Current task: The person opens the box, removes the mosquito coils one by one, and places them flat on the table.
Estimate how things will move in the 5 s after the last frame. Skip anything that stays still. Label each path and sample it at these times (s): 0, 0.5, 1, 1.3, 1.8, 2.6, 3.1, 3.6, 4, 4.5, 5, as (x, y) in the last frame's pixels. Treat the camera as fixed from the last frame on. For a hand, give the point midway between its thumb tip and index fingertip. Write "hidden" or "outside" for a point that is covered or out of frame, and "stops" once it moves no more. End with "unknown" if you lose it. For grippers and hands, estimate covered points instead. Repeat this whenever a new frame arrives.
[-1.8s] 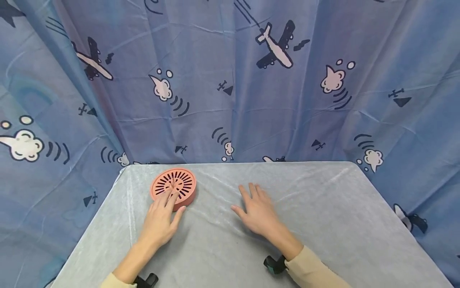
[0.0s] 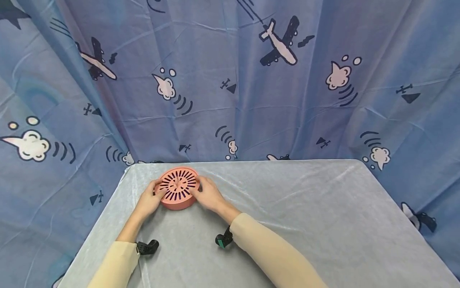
round pink box base: (179, 194) (179, 193) (180, 193) (184, 192) (198, 192) (229, 195) (243, 198) (248, 202) stops
pink slotted lid: (178, 184) (178, 184) (180, 184) (183, 183) (197, 182) (229, 187) (242, 190) (248, 195) (249, 197) stops
left hand: (172, 183) (172, 183) (174, 183) (177, 181) (191, 181) (221, 186) (235, 188) (241, 195) stops
right hand: (201, 182) (201, 183) (203, 184) (208, 183) (223, 182) (254, 186) (268, 188) (272, 195) stops

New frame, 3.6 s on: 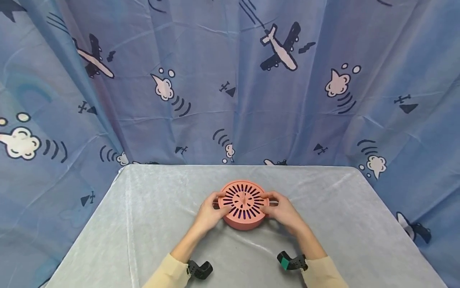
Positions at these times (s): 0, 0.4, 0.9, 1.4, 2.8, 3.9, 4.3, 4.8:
pink slotted lid: (244, 201) (245, 203) (246, 205) (246, 204) (244, 204) (253, 198) (264, 193) (278, 180)
right hand: (268, 201) (269, 204) (270, 205) (269, 201) (251, 196) (262, 189) (275, 183) (287, 171)

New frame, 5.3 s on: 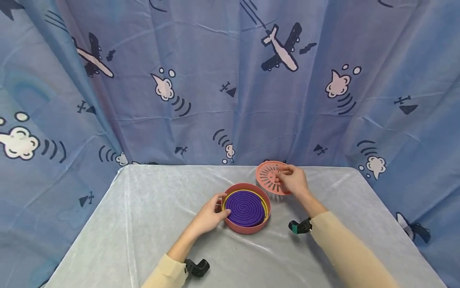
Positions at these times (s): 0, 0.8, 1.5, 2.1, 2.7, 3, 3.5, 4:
right hand: (285, 170) (286, 176) (272, 179) (249, 191) (245, 196) (245, 196) (248, 195) (254, 192)

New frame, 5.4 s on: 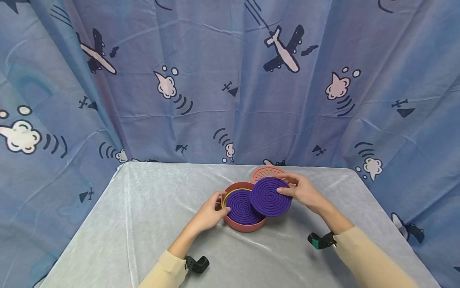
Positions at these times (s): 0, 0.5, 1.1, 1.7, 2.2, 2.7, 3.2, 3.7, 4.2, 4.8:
purple mosquito coil: (271, 197) (293, 193) (313, 195) (313, 198) stops
right hand: (283, 183) (307, 181) (326, 185) (327, 189) (336, 195) (327, 193) (298, 188) (276, 184) (262, 185) (250, 188)

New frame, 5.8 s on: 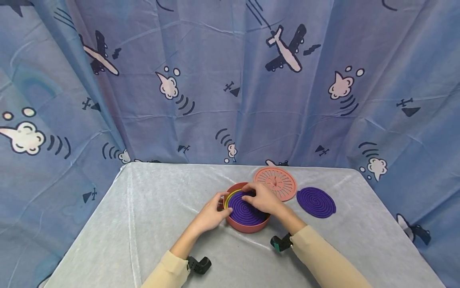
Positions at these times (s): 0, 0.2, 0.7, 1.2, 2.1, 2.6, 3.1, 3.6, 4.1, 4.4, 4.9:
purple mosquito coil: (248, 208) (248, 208) (250, 208) (249, 207) (272, 198) (311, 202) (347, 213) (365, 224) (362, 225) stops
right hand: (250, 193) (251, 193) (255, 194) (254, 196) (281, 185) (318, 189) (357, 202) (377, 214) (375, 214) (380, 213) (347, 204)

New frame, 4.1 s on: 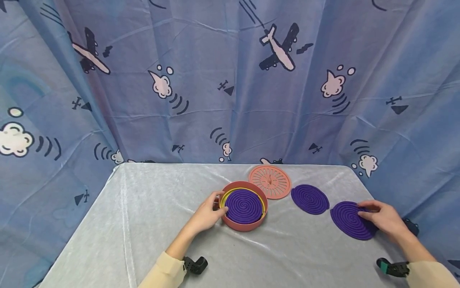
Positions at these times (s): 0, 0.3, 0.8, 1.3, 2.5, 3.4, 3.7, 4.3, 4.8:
right hand: (367, 209) (371, 208) (340, 200) (300, 194) (249, 187) (243, 193) (244, 191) (248, 191) (247, 193)

